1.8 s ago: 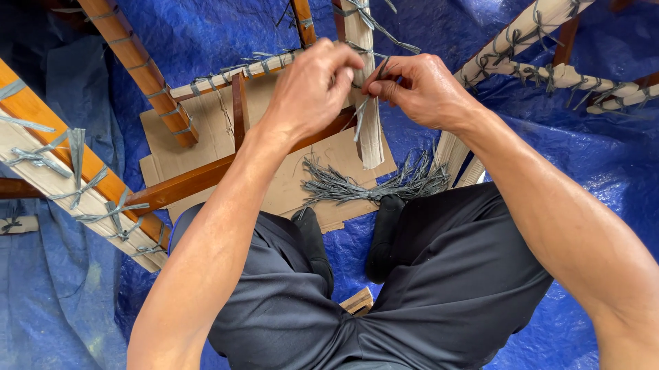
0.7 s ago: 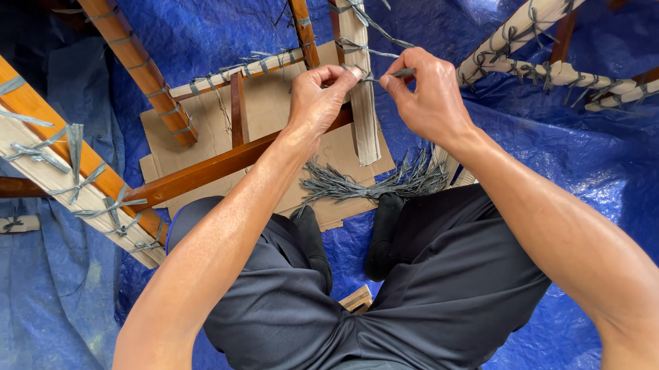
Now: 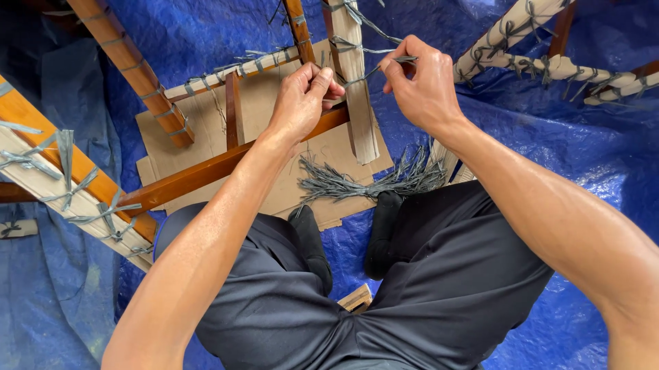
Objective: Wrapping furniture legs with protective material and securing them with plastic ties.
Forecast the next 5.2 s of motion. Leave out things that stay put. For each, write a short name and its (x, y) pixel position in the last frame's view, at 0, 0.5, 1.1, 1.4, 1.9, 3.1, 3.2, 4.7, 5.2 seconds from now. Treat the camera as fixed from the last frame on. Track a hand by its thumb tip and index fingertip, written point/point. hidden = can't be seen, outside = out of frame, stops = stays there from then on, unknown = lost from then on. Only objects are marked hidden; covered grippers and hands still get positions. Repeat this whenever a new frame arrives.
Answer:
gray plastic tie strip: (362, 78) (347, 74) (352, 81) (356, 88) (359, 86) (359, 74) (359, 74) (345, 75) (345, 75)
left hand: (329, 68)/(334, 89) (354, 80)/(348, 85) (349, 89)/(341, 86) (351, 100)/(341, 100) (355, 83)/(355, 75) (350, 74)/(352, 67) (350, 75)/(348, 69) (310, 45)/(303, 65) (299, 53)/(295, 76)
right hand: (387, 63)/(391, 70) (354, 73)/(361, 72) (356, 73)/(362, 75) (359, 73)/(365, 75) (364, 81)/(368, 81) (364, 77)/(369, 69) (365, 76)/(369, 69) (341, 178)/(342, 177) (315, 187)/(315, 186)

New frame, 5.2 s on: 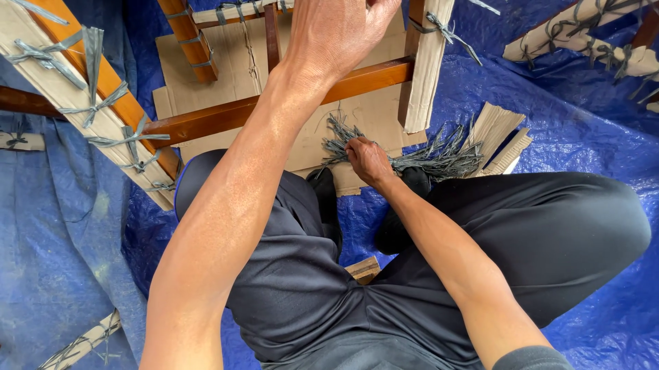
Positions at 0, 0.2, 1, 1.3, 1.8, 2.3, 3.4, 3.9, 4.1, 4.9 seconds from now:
gray plastic tie strip: hidden hidden hidden hidden hidden hidden (313, 141) (409, 28) outside (440, 15)
left hand: outside/(379, 12) outside/(378, 18) outside outside outside outside outside outside outside outside/(427, 7)
right hand: (349, 150)/(348, 149) (349, 142)/(347, 141) (339, 142)/(341, 134) (341, 147)/(341, 140) (345, 140)/(346, 140) (345, 141)/(346, 140) (326, 129)/(330, 134) (415, 23)/(402, 35) (446, 16)/(430, 32) outside/(428, 24)

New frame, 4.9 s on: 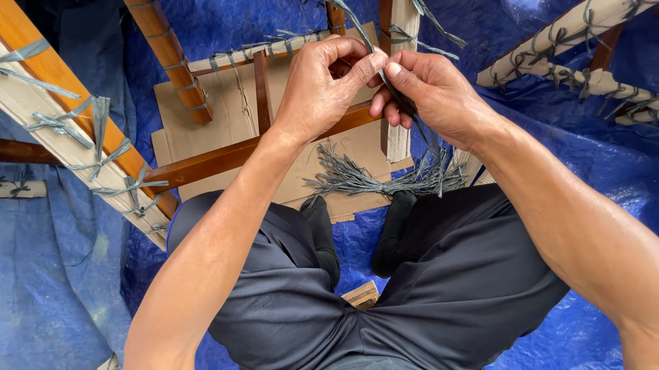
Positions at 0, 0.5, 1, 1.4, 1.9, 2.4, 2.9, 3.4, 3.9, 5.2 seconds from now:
gray plastic tie strip: (385, 78) (362, 67) (364, 65) (510, 88) (375, 87) (378, 79) (406, 114) (400, 128) (396, 126) (397, 110)
left hand: (383, 58)/(374, 72) (345, 39)/(349, 22) (349, 46)/(355, 31) (342, 41)/(347, 34) (364, 92)/(378, 60) (359, 79)/(357, 81) (376, 98)/(366, 101) (398, 127)/(394, 116) (398, 117)/(393, 111) (392, 87)/(396, 92)
right hand: (391, 63)/(377, 84) (389, 71)/(376, 81) (384, 72)/(374, 83) (536, 12)/(525, 18) (413, 94)/(402, 88) (426, 91)/(423, 106) (421, 136)/(431, 138) (410, 130)/(421, 128) (421, 106)/(409, 95) (399, 115)/(395, 109)

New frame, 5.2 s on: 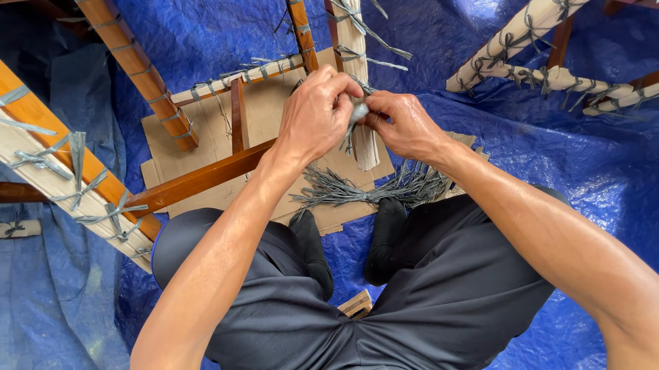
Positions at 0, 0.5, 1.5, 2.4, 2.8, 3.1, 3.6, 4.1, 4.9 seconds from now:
gray plastic tie strip: (357, 115) (360, 124) (370, 111) (369, 111) (367, 105) (358, 109) (358, 118) (357, 107) (365, 113)
left hand: (348, 94)/(354, 98) (352, 112)/(352, 115) (358, 106)/(354, 108) (354, 104)/(346, 104) (344, 111)/(342, 106) (344, 116)/(343, 110) (351, 123)/(346, 115) (358, 109)/(350, 108) (360, 116)/(356, 114)
right hand: (361, 119)/(358, 114) (366, 128)/(364, 118) (363, 117)/(370, 110) (387, 113)/(389, 115) (393, 105)/(395, 106) (372, 108)/(377, 105) (365, 103)/(367, 100) (360, 119)/(362, 108) (367, 101)/(374, 107)

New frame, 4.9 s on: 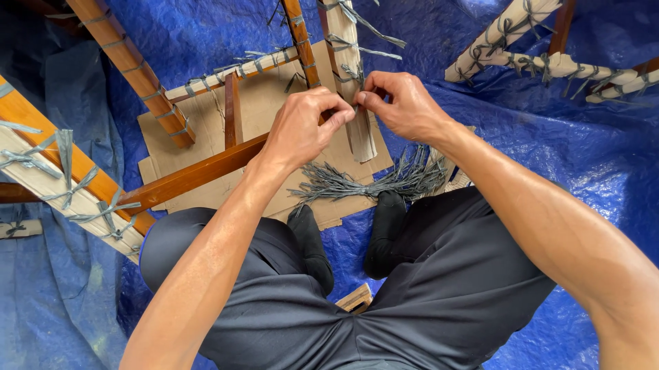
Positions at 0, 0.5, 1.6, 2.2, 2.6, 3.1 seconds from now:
gray plastic tie strip: (357, 107) (359, 107) (361, 99) (359, 96) stops
left hand: (351, 110)/(348, 108) (355, 105)/(353, 97) (353, 95)/(357, 88) (343, 92)/(344, 89) stops
right hand: (358, 94)/(367, 100) (362, 97)/(370, 103) (367, 97)/(373, 95) (368, 98)/(379, 96) stops

